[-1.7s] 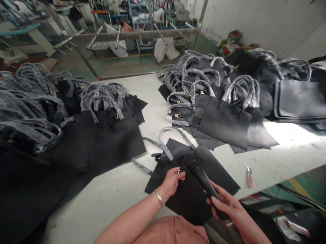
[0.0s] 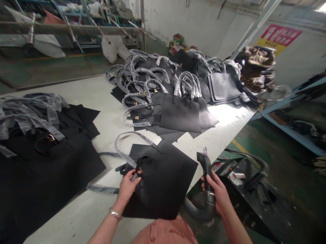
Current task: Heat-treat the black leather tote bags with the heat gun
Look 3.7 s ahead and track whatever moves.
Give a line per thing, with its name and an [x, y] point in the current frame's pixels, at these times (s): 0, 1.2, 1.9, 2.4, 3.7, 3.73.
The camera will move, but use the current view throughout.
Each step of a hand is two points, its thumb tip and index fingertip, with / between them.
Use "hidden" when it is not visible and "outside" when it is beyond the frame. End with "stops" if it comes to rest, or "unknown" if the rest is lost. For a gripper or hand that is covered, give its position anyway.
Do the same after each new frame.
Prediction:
black heat gun with hose: [208, 175] [185, 178] [179, 167] [167, 171] [168, 157] [167, 160]
left hand: [140, 176]/[137, 170] [162, 184]/[166, 174] [162, 184]/[165, 176] [161, 184]/[163, 182] stops
right hand: [206, 175]/[207, 169] [182, 179]/[183, 172] [177, 172]/[179, 163] [165, 174]/[167, 167] [167, 164]/[168, 155] [168, 166]/[168, 157]

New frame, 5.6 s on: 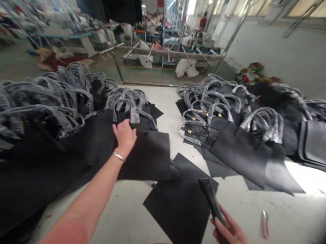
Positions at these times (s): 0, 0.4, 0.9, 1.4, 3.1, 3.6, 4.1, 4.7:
black heat gun with hose: [213, 202] [197, 187] [188, 175] [194, 164] [165, 212] [157, 220] [165, 218] [193, 200]
black leather tote bag: [141, 153] [126, 156] stops
left hand: [137, 129]/[134, 122] [181, 195]/[181, 181] stops
right hand: [216, 216]/[217, 205] [197, 190]/[197, 182] [188, 175]/[189, 169] [190, 163]/[189, 160] [170, 225]/[167, 206] [161, 230]/[158, 213] [164, 230]/[159, 209] [195, 210]/[197, 196]

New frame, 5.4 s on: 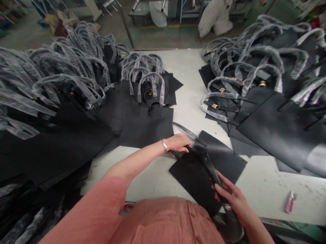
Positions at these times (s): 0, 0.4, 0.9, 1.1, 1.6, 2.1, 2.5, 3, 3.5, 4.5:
black heat gun with hose: [211, 169] [212, 170] [223, 174] [205, 178] [208, 173] [211, 185] [208, 180] [195, 192] [194, 191] [200, 195]
black leather tote bag: [207, 169] [207, 169] [207, 169] [207, 169] [207, 169] [207, 169] [207, 169] [207, 169] [207, 169] [214, 165]
left hand: [187, 152]/[186, 150] [186, 157]/[181, 156] [184, 162]/[182, 162] [185, 162]/[186, 162] [187, 161]/[190, 163] [193, 168]/[190, 165] [191, 167]/[191, 167] [185, 158]/[183, 149] [186, 158]/[183, 149] [191, 156]/[186, 140]
right hand: [215, 183]/[215, 171] [215, 180]/[216, 170] [223, 185]/[224, 172] [214, 193]/[209, 177] [216, 186]/[211, 170] [219, 195]/[212, 181] [217, 189]/[211, 176] [201, 204]/[195, 188] [197, 199]/[192, 184] [209, 214]/[201, 192]

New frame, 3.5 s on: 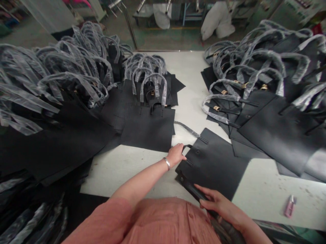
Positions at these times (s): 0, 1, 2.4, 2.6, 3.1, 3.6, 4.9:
black heat gun with hose: [194, 191] [200, 196] [251, 204] [260, 205] [234, 174] [222, 183] [206, 181]
black leather tote bag: [213, 166] [215, 166] [217, 187] [215, 182] stops
left hand: [187, 159]/[183, 150] [192, 157]/[187, 141] [186, 166]/[191, 169] [198, 179]/[205, 181] [202, 173]/[205, 167] [198, 172]/[206, 156] [194, 158]/[206, 150]
right hand: [197, 199]/[192, 185] [209, 214]/[201, 192] unknown

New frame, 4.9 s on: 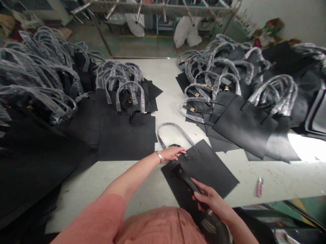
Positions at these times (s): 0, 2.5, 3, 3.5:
black heat gun with hose: [190, 182] [242, 186] [275, 181] [291, 176]
right hand: [195, 192]/[191, 179] [235, 197]/[235, 195] [265, 185]/[267, 186] [283, 182]/[281, 182]

